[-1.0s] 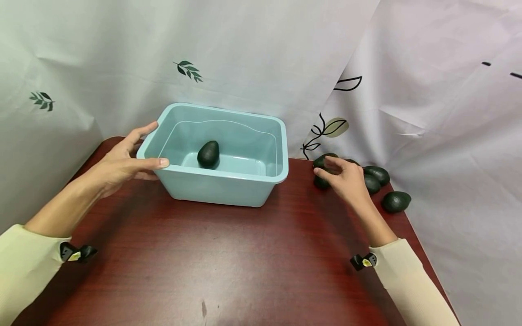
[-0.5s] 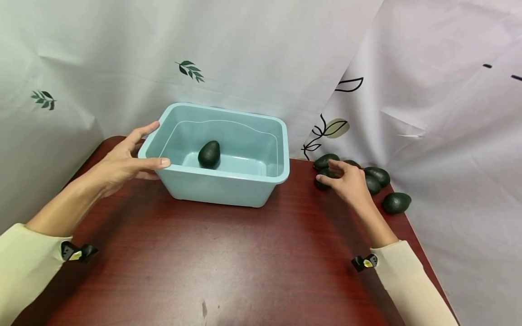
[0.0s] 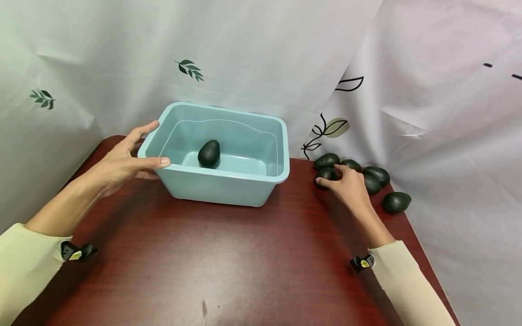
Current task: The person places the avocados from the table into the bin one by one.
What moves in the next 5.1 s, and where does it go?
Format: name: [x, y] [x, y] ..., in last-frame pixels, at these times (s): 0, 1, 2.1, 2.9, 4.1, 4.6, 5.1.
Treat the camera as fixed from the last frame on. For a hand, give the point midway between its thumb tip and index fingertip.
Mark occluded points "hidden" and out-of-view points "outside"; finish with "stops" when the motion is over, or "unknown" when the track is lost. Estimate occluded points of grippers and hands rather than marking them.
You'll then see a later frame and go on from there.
dark green avocado: [326, 177] [330, 177] [334, 178] [336, 176] [332, 166] [329, 161] [323, 156]
right hand: [326, 171] [326, 178] [330, 180] [336, 176] [332, 166] [329, 160] [323, 157]

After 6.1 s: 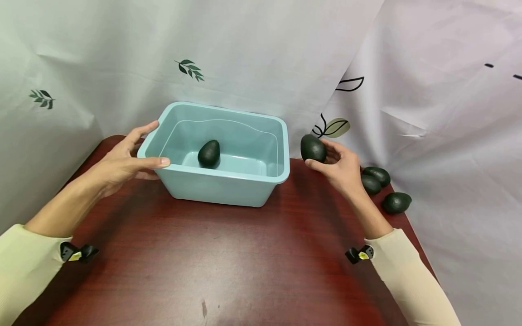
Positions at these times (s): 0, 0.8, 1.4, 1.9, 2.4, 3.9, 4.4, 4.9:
dark green avocado: [313, 149] [304, 139] [291, 134] [280, 135] [267, 139] [240, 169] stops
right hand: [311, 149] [302, 139] [289, 134] [277, 135] [265, 140] [287, 141] [296, 144] [303, 148]

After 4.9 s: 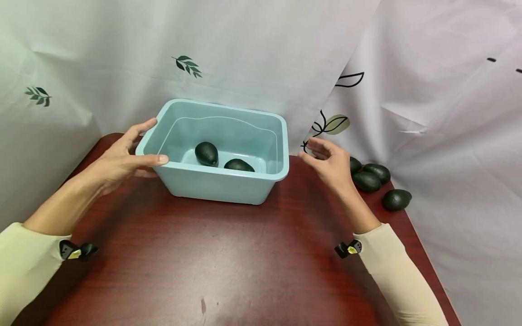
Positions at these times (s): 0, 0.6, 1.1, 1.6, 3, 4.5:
right hand: [302, 146] [311, 149] [326, 153] [343, 158] [370, 167] [364, 180]

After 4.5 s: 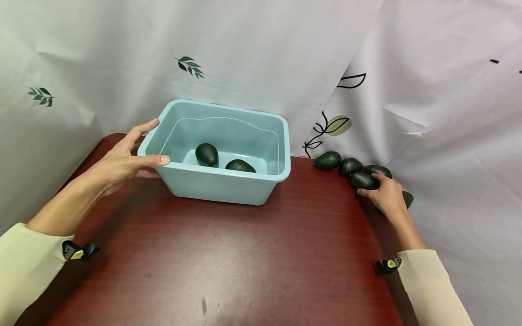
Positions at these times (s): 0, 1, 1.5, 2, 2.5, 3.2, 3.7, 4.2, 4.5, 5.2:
dark green avocado: [365, 182] [363, 180] [362, 177] [360, 176] [354, 171] [343, 163] [334, 156] [325, 150] [321, 148] [313, 139]
right hand: [366, 181] [365, 179] [363, 177] [361, 176] [355, 172] [345, 165] [335, 156] [325, 149] [320, 146] [313, 139]

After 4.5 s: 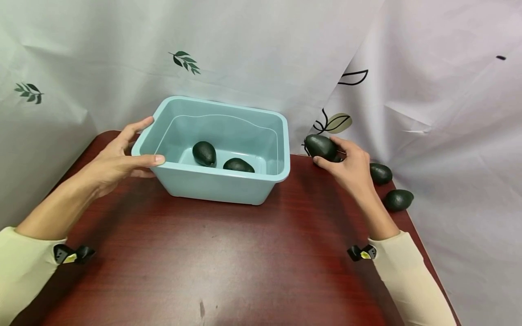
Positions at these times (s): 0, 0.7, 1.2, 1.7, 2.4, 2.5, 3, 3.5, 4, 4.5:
dark green avocado: [321, 148] [314, 138] [308, 135] [299, 131] [280, 133] [276, 133] [263, 137] [254, 172] stops
right hand: [320, 145] [313, 137] [308, 134] [299, 131] [278, 132] [275, 132] [262, 136] [255, 140] [262, 139] [270, 137]

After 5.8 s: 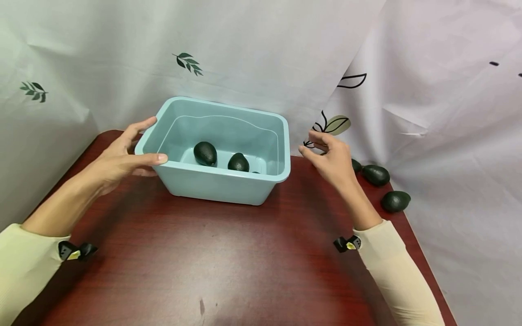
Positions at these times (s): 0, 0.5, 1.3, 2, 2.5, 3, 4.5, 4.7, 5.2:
dark green avocado: [332, 159] [332, 159] [332, 159] [332, 159] [326, 159] [323, 161] stops
right hand: [302, 139] [316, 142] [328, 149] [329, 152] [326, 156] [325, 159] [321, 162] stops

